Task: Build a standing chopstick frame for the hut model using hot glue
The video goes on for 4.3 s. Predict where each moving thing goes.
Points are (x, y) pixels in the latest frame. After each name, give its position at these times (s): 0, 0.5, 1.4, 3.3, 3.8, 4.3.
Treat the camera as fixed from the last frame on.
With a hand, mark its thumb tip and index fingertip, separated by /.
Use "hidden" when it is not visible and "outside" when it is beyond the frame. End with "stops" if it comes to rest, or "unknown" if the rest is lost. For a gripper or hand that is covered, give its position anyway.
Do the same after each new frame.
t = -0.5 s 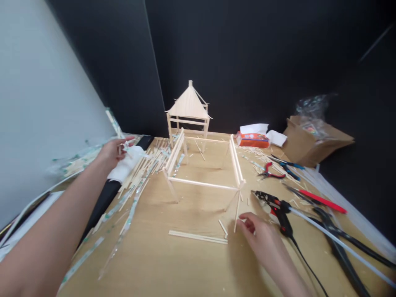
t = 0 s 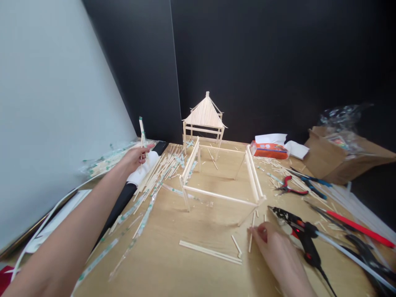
single long chopstick: (252, 231) (255, 210) (230, 275) hidden hidden (319, 227)
pair of disposable chopsticks: (143, 137) (156, 148) hidden hidden hidden (158, 181)
clear and green chopstick wrapper: (142, 132) (158, 144) hidden hidden hidden (158, 178)
left hand: (152, 146)/(152, 147) (157, 156)/(154, 156) (220, 260)/(225, 247) (160, 167)/(158, 165) (163, 157)/(160, 156) (162, 192)/(164, 186)
right hand: (256, 228)/(259, 236) (264, 230)/(265, 236) outside unknown

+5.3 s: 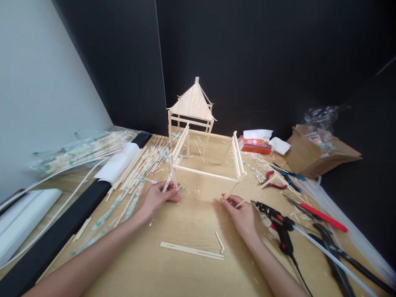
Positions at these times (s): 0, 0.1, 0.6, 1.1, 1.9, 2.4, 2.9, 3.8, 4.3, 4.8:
single long chopstick: (251, 191) (254, 188) (215, 257) (200, 247) (216, 247) (242, 213) stops
pair of disposable chopsticks: (166, 186) (166, 185) (151, 227) (158, 242) (148, 240) (209, 262) (218, 241) (209, 264) (223, 270) (200, 284)
clear and green chopstick wrapper: (166, 185) (167, 183) (151, 227) (158, 242) (148, 240) (204, 269) (167, 249) hidden hidden hidden
left hand: (183, 188)/(178, 187) (184, 185)/(179, 184) (155, 207)/(156, 207) (151, 205)/(154, 212) (156, 238)/(158, 239) unknown
right hand: (222, 197)/(222, 197) (222, 193)/(222, 193) (198, 261)/(191, 264) (173, 283)/outside (226, 290)/(216, 274) (229, 242)/(222, 238) (270, 228)/(263, 231) (239, 227)/(236, 233) (251, 236)/(251, 239) (221, 234)/(223, 245)

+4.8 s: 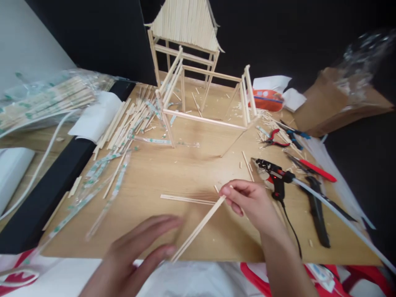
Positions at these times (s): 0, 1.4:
pair of disposable chopsticks: (199, 228) (195, 188)
left hand: (182, 241)/(186, 220) (196, 170)/(193, 169)
right hand: (222, 188)/(223, 197) (230, 247)/(227, 219)

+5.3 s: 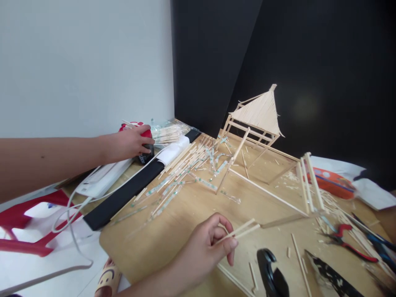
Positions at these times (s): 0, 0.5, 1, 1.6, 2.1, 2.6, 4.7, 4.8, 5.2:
pair of disposable chopsticks: (226, 239) (227, 239) (219, 240) (217, 244) (213, 246) (213, 249) (203, 241) (205, 244) (211, 251)
black cutting pliers: hidden hidden (260, 286) (259, 286) (256, 282) (254, 277) hidden hidden (254, 283)
left hand: (239, 240)/(230, 237) (242, 238)/(230, 239) (238, 238)/(226, 238) (236, 243)/(233, 248) (232, 246)/(229, 255) (232, 249)/(230, 255) (221, 233)/(217, 238) (224, 238)/(220, 241) (232, 250)/(231, 254)

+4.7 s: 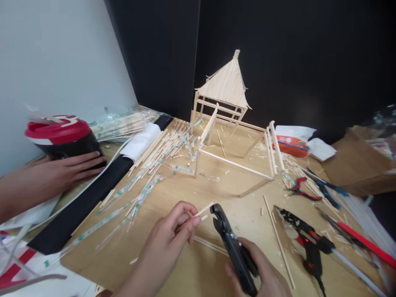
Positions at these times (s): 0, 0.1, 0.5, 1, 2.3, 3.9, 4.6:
pair of disposable chopsticks: (179, 229) (182, 231) (190, 234) (195, 238) (191, 242) (214, 265) (197, 245)
black cutting pliers: hidden hidden (235, 248) (240, 247) (243, 246) outside (360, 287)
left hand: (196, 216)/(195, 221) (201, 220)/(198, 223) (210, 228)/(210, 231) (217, 230)/(217, 232) (222, 231)/(221, 233) (223, 250)/(219, 260) (195, 216)/(193, 218)

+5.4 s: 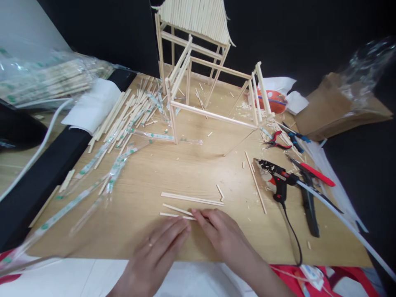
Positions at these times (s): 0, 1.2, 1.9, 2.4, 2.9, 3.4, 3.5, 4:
pair of disposable chopsticks: (187, 216) (192, 203) (192, 202) (191, 200) stops
short chopstick offcut: (220, 191) (220, 191) (220, 191) (220, 191) (220, 191) (219, 186) (223, 186) (251, 181)
left hand: (173, 239)/(185, 226) (176, 223)/(191, 209) (179, 221)/(191, 205) (180, 221)/(192, 205) (179, 220)/(193, 203) stops
right hand: (206, 227)/(192, 210) (219, 214)/(215, 208) (223, 214)/(219, 208) (229, 214)/(223, 209) (229, 210)/(224, 207) (231, 195)/(217, 194) (232, 196)/(219, 195) (244, 200)/(237, 195)

